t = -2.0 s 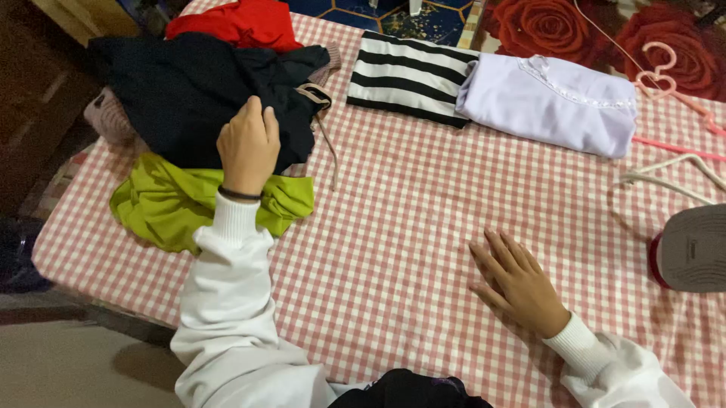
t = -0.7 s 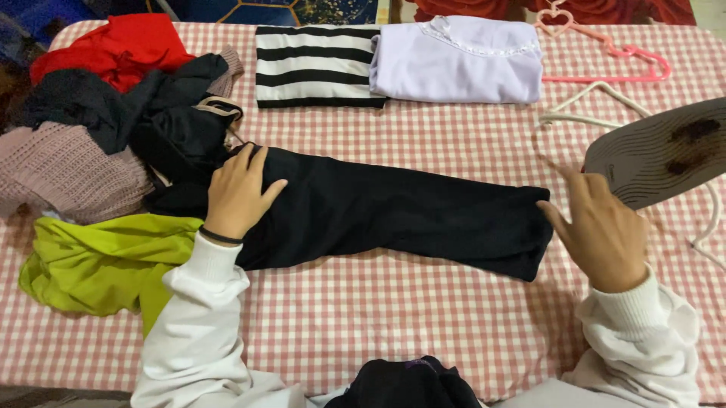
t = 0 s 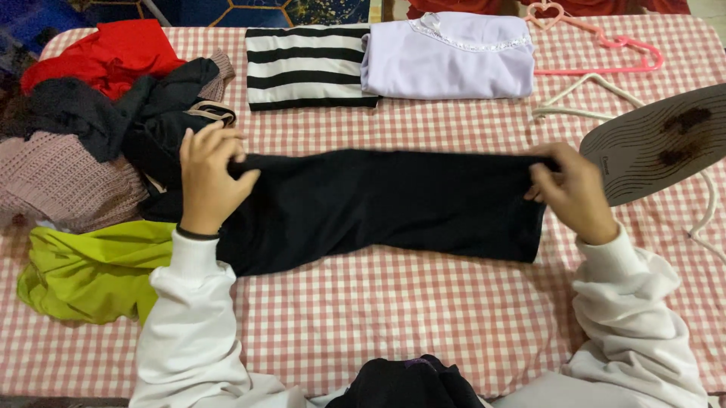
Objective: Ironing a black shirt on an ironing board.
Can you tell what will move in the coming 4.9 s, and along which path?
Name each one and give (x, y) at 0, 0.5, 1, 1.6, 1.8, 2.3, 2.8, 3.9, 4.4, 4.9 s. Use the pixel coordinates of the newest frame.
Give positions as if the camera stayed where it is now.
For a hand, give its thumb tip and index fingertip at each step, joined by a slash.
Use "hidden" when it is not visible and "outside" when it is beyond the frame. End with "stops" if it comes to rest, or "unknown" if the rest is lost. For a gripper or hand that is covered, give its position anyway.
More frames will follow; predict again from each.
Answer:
black long-sleeved shirt: (369, 202) (379, 187) (390, 194) (378, 178) (382, 180) (382, 168) (389, 179) (378, 170) (380, 93) (386, 186)
left hand: (252, 169)/(236, 168) (208, 162)/(216, 138) (222, 147)/(210, 106) (347, 233)/(347, 225) (361, 221)/(344, 208) (199, 167)/(209, 129) (144, 191)/(156, 135) (218, 156)/(234, 128) (189, 21)/outside (175, 273)/(213, 238)
right hand: (535, 171)/(529, 154) (584, 175)/(611, 153) (570, 182)/(601, 129) (494, 226)/(483, 214) (501, 211)/(501, 196) (619, 186)/(628, 170) (669, 208)/(672, 170) (582, 169)/(537, 145) (594, 29)/(551, 12) (570, 230)/(540, 214)

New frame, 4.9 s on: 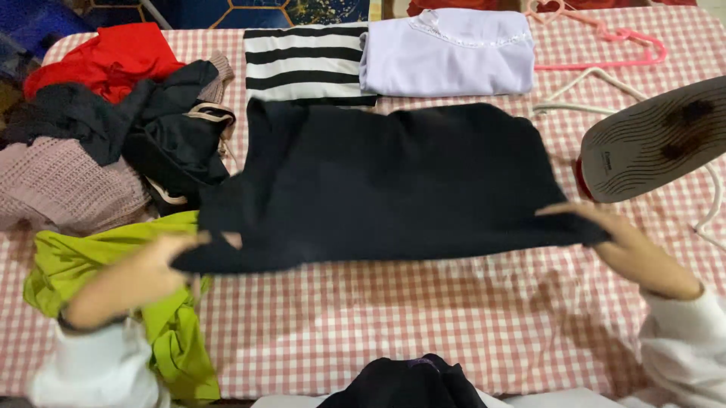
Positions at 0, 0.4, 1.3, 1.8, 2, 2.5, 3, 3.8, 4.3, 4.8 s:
black long-sleeved shirt: (386, 187) (392, 239) (391, 237) (392, 273) (392, 272) (392, 236) (388, 240) (387, 224) (391, 205) (391, 207)
left hand: (177, 275)/(215, 240) (260, 388)/(264, 331) (288, 146)/(275, 153) (307, 218)/(303, 189) (322, 228)/(319, 213) (239, 106)/(185, 73) (295, 161)/(282, 159) (259, 90)/(254, 77) (270, 94)/(252, 76) (277, 253)/(232, 220)
right hand: (574, 229)/(543, 213) (566, 333)/(546, 291) (497, 159)/(500, 139) (530, 258)/(506, 211) (529, 257)/(506, 215) (518, 170)/(535, 126) (500, 148)/(498, 125) (511, 103)/(513, 99) (475, 126)/(493, 82) (522, 314)/(520, 248)

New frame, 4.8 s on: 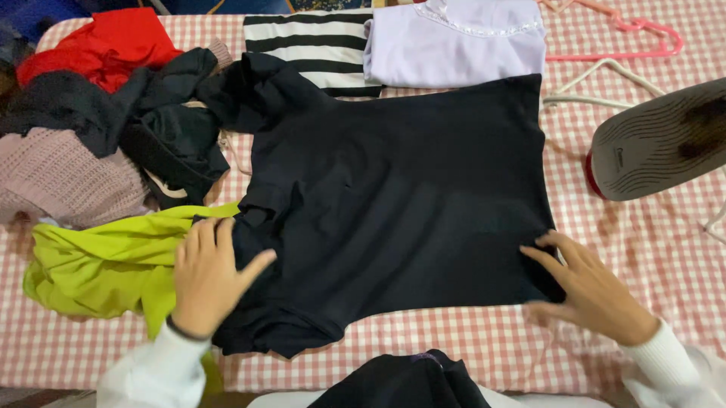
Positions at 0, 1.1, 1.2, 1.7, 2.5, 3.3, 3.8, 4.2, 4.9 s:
black long-sleeved shirt: (391, 204) (398, 221) (395, 224) (401, 223) (397, 221) (395, 223) (395, 223) (393, 221) (391, 206)
left hand: (273, 255)/(225, 221) (283, 367)/(282, 345) (265, 303)/(264, 287) (163, 276)/(171, 250) (256, 177)/(241, 185) (226, 237)/(213, 221) (246, 179)/(229, 176) (276, 129)/(265, 130) (278, 93)/(261, 74)
right hand: (523, 315)/(523, 248) (601, 322)/(587, 309) (584, 317)/(587, 306) (548, 295)/(548, 285) (488, 235)/(488, 220) (471, 190)/(471, 175) (477, 167)/(477, 153) (494, 108)/(487, 88) (519, 86)/(524, 89)

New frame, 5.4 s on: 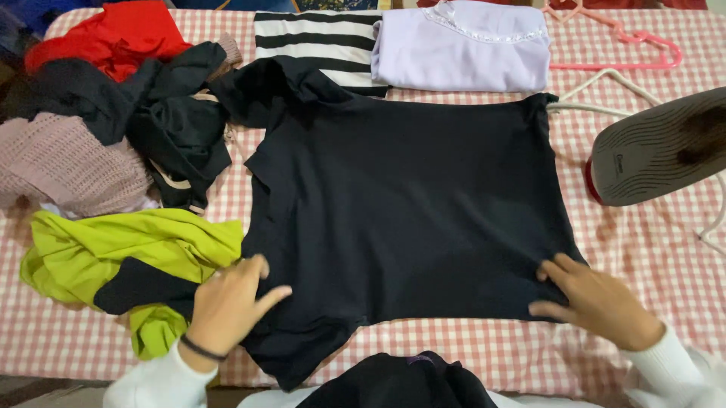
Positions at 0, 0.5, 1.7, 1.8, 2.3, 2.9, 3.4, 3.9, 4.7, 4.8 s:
black long-sleeved shirt: (397, 210) (395, 211) (401, 228) (401, 226) (393, 232) (399, 233) (395, 226) stops
left hand: (287, 290)/(257, 279) (275, 294)/(246, 250) (240, 276)/(229, 244) (231, 289)/(217, 252) (284, 349)/(280, 286) (280, 375)/(295, 317) (318, 294)/(301, 236) (337, 334)/(323, 289) (303, 273)/(302, 259) (293, 230)/(292, 211)
right hand: (532, 311)/(544, 280) (575, 280)/(564, 260) (525, 318)/(527, 308) (526, 318)/(528, 308) (317, 190)/(302, 177) (265, 169)/(242, 149) (462, 224)/(470, 178) (502, 279)/(512, 222) (524, 280)/(527, 275) (522, 249)/(528, 239)

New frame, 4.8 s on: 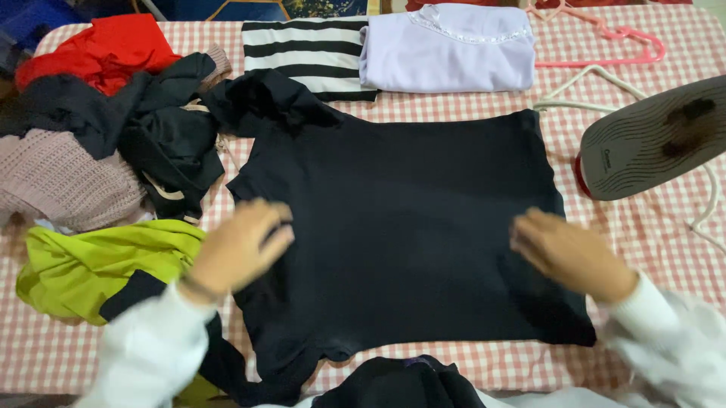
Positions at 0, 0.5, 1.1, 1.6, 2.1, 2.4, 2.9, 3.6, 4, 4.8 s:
left hand: (288, 236)/(287, 217) (290, 109)/(273, 105) (294, 99)/(279, 80) (267, 91)/(253, 93) (261, 56)/(264, 103) (272, 37)/(274, 39) (280, 103)/(269, 110) (309, 218)/(303, 173) (309, 296)/(277, 240) (313, 266)/(299, 219)
right hand: (517, 247)/(522, 237) (507, 104)/(509, 112) (515, 94)/(524, 96) (463, 131)/(472, 100) (436, 152)/(439, 125) (437, 151)/(440, 124) (478, 133)/(472, 116) (469, 205)/(481, 162) (504, 268)/(521, 216) (539, 286)/(550, 227)

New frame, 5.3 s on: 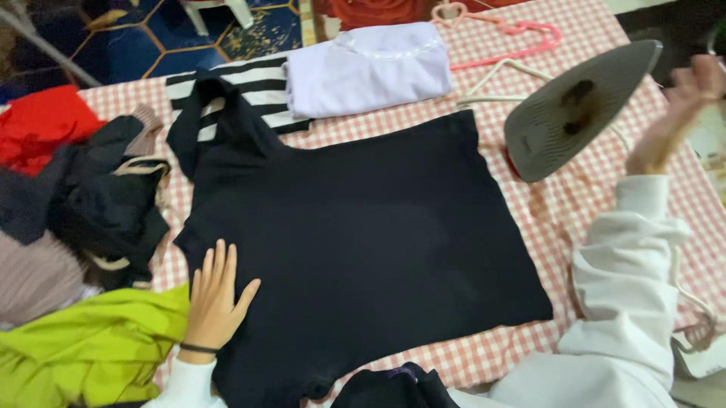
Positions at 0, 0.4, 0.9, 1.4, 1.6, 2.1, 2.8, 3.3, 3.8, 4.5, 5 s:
red and white clothes iron: (573, 111) (568, 104) (420, 240) (406, 275) (407, 267) (405, 278) (415, 257) (411, 255) (414, 250) (378, 238) (389, 212)
left hand: (256, 283)/(231, 246) (261, 284)/(232, 244) (300, 340)/(265, 261) (274, 295)/(266, 260) (270, 294)/(265, 259) (277, 299)/(265, 259) (287, 316)/(265, 260) (291, 332)/(264, 259) (290, 334)/(264, 260) (292, 344)/(257, 260) (292, 346)/(257, 261)
right hand: (705, 106)/(693, 61) (616, 96)/(585, 93) (415, 249)/(449, 220) (405, 286)/(407, 255) (404, 272)/(413, 242) (409, 292)/(413, 262) (414, 268)/(428, 242) (414, 262)/(426, 236) (419, 261)/(428, 235) (375, 238)/(387, 213) (383, 210)/(400, 186)

